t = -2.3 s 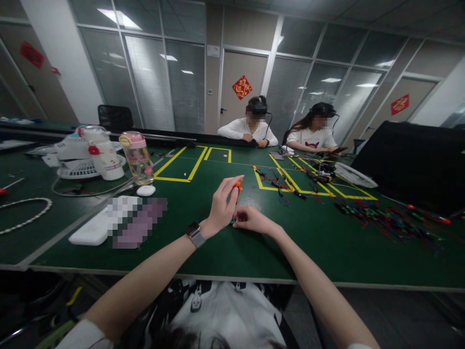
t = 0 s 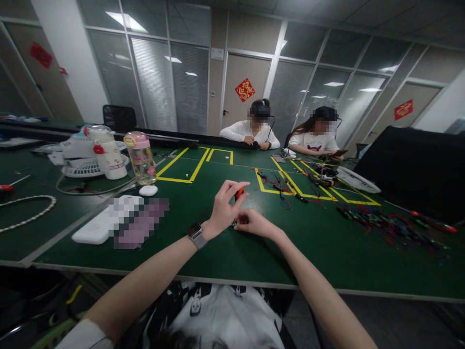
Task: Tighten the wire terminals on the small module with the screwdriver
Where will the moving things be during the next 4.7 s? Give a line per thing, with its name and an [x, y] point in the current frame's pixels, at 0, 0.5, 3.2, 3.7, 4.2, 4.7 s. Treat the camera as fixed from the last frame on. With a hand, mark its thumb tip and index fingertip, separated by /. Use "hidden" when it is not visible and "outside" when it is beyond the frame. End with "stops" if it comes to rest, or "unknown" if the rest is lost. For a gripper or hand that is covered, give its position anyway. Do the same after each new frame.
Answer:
left hand: [245, 193]/[250, 184] [243, 191]/[245, 183] [241, 189]/[243, 181] [236, 185]/[244, 179] [241, 184]/[244, 179] [246, 189]/[249, 187]

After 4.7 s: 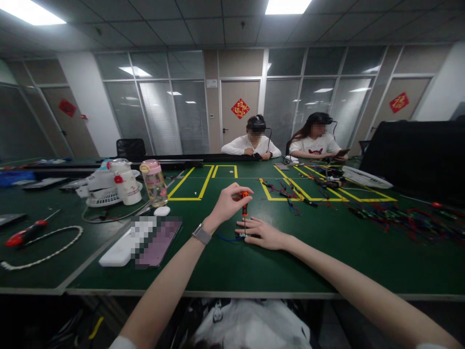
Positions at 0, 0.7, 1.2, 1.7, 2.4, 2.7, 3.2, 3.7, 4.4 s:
left hand: [252, 198]/[254, 195] [254, 194]/[253, 194] [248, 193]/[252, 190] [244, 190]/[246, 190] [247, 192]/[250, 191] [248, 193]/[250, 191] [249, 193]/[254, 192] stops

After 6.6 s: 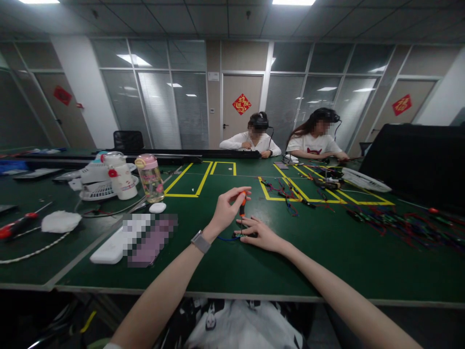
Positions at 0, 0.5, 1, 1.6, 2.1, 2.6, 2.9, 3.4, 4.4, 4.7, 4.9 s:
left hand: [246, 195]/[251, 189] [247, 196]/[253, 189] [252, 200]/[255, 195] [254, 202]/[254, 195] [251, 205]/[248, 206] [257, 203]/[256, 201] [247, 201]/[246, 205] [250, 202]/[249, 196] [249, 200]/[256, 191] [252, 201]/[251, 194] [250, 199]/[255, 193]
right hand: [240, 241]/[234, 233] [241, 239]/[241, 236] stops

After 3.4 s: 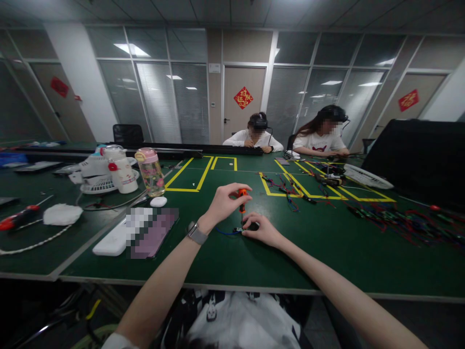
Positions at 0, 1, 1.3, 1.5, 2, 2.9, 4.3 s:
left hand: [251, 197]/[251, 192] [251, 195]/[258, 187] [253, 197]/[252, 189] [252, 195]/[257, 189] [254, 196]/[258, 190] [254, 194]/[256, 192] [256, 195]/[261, 191]

